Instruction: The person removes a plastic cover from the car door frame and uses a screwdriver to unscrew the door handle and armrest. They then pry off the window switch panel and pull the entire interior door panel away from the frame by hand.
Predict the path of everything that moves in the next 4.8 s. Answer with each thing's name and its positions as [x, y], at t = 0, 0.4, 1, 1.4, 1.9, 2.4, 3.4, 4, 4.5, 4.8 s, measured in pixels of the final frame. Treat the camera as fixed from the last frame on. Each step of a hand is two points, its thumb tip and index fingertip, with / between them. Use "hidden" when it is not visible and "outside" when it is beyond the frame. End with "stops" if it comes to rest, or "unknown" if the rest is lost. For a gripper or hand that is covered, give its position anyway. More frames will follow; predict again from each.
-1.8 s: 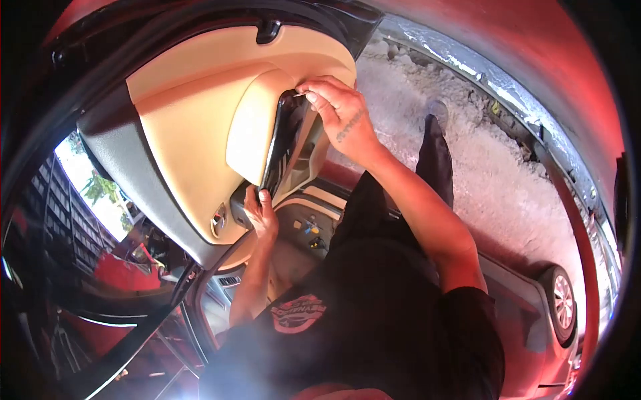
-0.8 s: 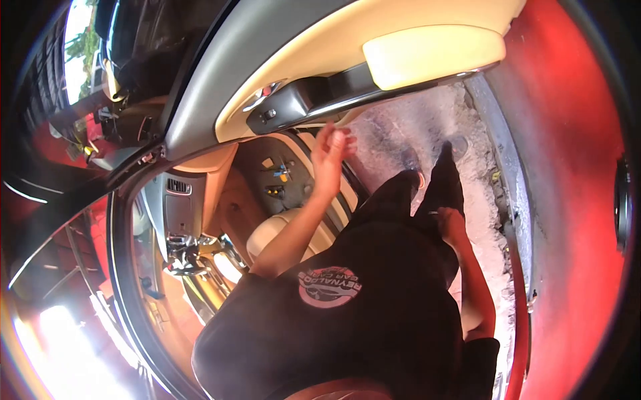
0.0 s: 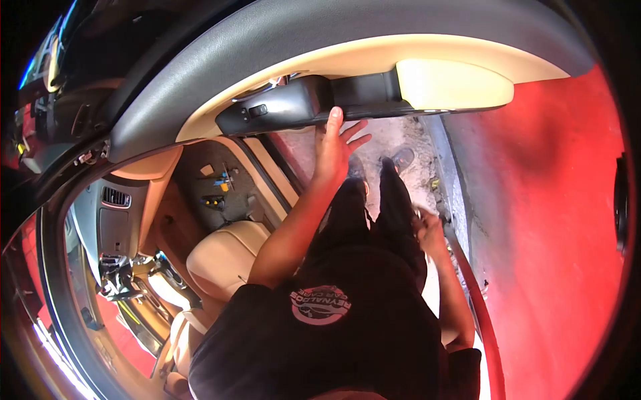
bent metal pry tool: [417, 212] [398, 156] [386, 83] [379, 80] [382, 74] [383, 73] [390, 78] [442, 135] [422, 130] [398, 111]
flat black plastic cover: [363, 92] [363, 92] [363, 92] [363, 92] [363, 92] [363, 92] [391, 89] [344, 86] [306, 119] [306, 137]
left hand: [335, 110]/[345, 110] [393, 156]/[402, 148] [339, 147]/[339, 140] [320, 152]/[324, 135] [322, 154]/[321, 143] [326, 137]/[326, 113] [364, 87]/[368, 80] [332, 91]/[332, 83] [280, 135]/[278, 122] [262, 153]/[265, 146]
right hand: [417, 219]/[414, 206] [404, 182]/[400, 155] [405, 103]/[399, 89] [378, 91]/[386, 90] [394, 81]/[393, 72] [397, 76]/[392, 72] [406, 82]/[404, 85] [449, 156]/[445, 133] [430, 157]/[428, 132] [405, 149]/[403, 130]

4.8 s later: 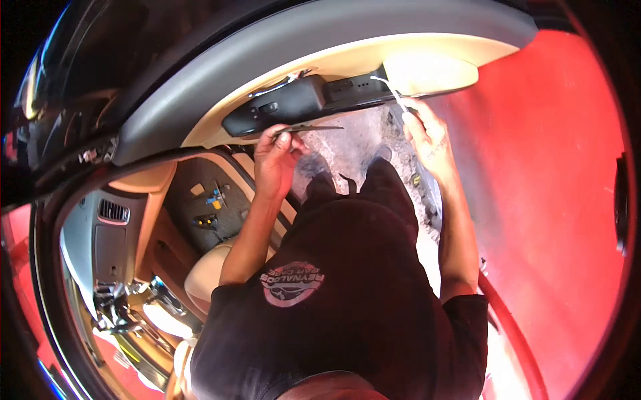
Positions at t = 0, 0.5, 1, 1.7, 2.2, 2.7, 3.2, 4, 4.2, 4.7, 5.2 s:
bent metal pry tool: [395, 93] [306, 167] [265, 205] [324, 204] [347, 205] [346, 202] [293, 164] hidden hidden hidden hidden
flat black plastic cover: [312, 129] [303, 160] [260, 195] [201, 210] stops
left hand: [285, 136]/[287, 130] [279, 181]/[283, 180] [264, 211]/[263, 211] [225, 223]/[223, 219] [304, 218]/[307, 215] [308, 207]/[312, 203] [273, 194]/[275, 190] [221, 210]/[218, 207] [219, 202]/[216, 200] [223, 197]/[221, 189] [216, 206]/[213, 198]
right hand: [404, 121]/[400, 107] [313, 170]/[318, 166] [291, 197]/[286, 196] [348, 201]/[350, 196] [370, 209]/[368, 205] [362, 208]/[362, 210] [308, 168]/[298, 163] [240, 190]/[236, 184] [237, 195]/[231, 190] [238, 191]/[233, 185] [217, 200]/[219, 192]

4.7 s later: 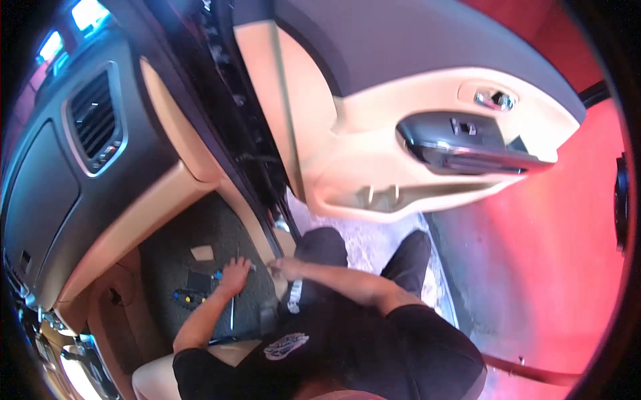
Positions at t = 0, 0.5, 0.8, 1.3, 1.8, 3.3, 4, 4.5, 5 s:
bent metal pry tool: hidden hidden hidden [240, 257] [253, 265] hidden hidden hidden hidden
blue and black screwdriver: [239, 263] [243, 271] [263, 261] [356, 262] [374, 266] [504, 200] [511, 198] [516, 200] [508, 201]
left hand: [245, 277]/[247, 265] [238, 283]/[240, 268] [233, 282]/[235, 274] [248, 280]/[249, 274] [326, 258]/[338, 244] [508, 133]/[506, 137] [512, 137]/[508, 143] [521, 159]/[516, 163] [514, 162]/[512, 161]
right hand: [275, 276]/[267, 266] [242, 274]/[243, 267] [279, 258]/[277, 259] [381, 260]/[368, 256] [401, 272]/[385, 264] [502, 231]/[510, 210] [522, 226]/[510, 204] [504, 231]/[518, 201] [499, 232]/[520, 209]

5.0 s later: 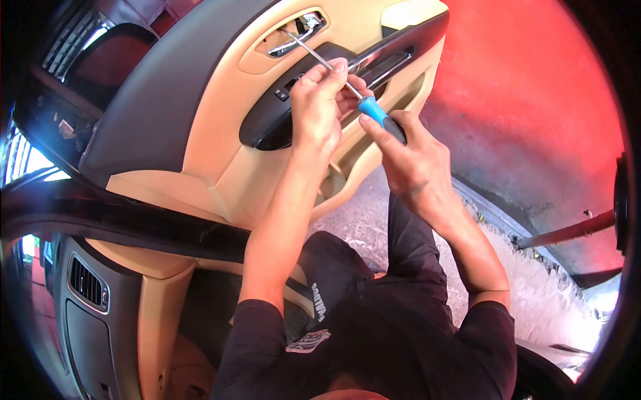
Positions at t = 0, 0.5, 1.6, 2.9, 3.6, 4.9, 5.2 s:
blue and black screwdriver: [370, 106] [368, 104] [369, 112] [385, 99] [397, 88] [403, 183] [367, 219]
small metal screw: [283, 30] [284, 30] [285, 29] [291, 36] hidden [304, 258] hidden
left hand: [341, 65]/[348, 63] [342, 64]/[350, 67] [339, 67]/[351, 66] [294, 32]/[287, 29] [291, 34]/[289, 24] [314, 262]/[310, 258] [260, 316]/[259, 315]
right hand: [386, 147]/[386, 101] [390, 145]/[377, 112] [384, 150]/[390, 113] [403, 134]/[399, 110] [411, 124]/[417, 93] [427, 174]/[413, 162] [382, 205]/[370, 198]

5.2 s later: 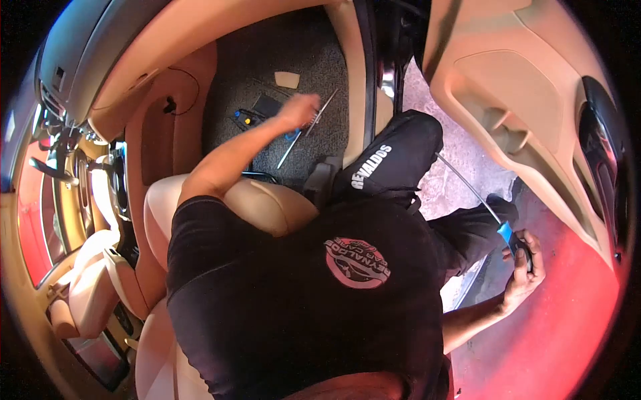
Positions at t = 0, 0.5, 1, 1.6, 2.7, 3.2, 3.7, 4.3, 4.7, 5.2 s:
blue and black screwdriver: [505, 232] [495, 216] [538, 218] hidden hidden hidden hidden hidden hidden hidden
left hand: [313, 109]/[313, 107] [300, 91]/[302, 88] [379, 130]/[381, 128] unknown
right hand: [522, 251]/[525, 234] [511, 234]/[516, 217] [544, 233]/[556, 215] unknown

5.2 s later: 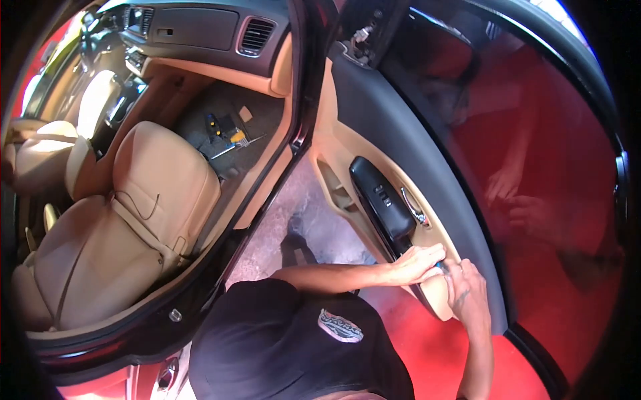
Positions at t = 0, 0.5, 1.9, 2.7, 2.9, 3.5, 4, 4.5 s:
blue and black screwdriver: [439, 265] [437, 266] [446, 268] [446, 267] [441, 269] [442, 265] [444, 264] [460, 286]
left hand: [441, 271]/[442, 261] [442, 275]/[439, 261] [444, 273]/[444, 265] [443, 270]/[443, 260] [438, 270]/[441, 260] [434, 267]/[434, 259] [431, 261]/[431, 261] [421, 254]/[423, 253]
right hand: [451, 273]/[453, 264] [451, 275]/[450, 263] [448, 282]/[451, 273] [454, 281]/[456, 275] [446, 281]/[451, 272] [452, 282]/[459, 267] [450, 281]/[466, 266] [458, 286]/[473, 273]

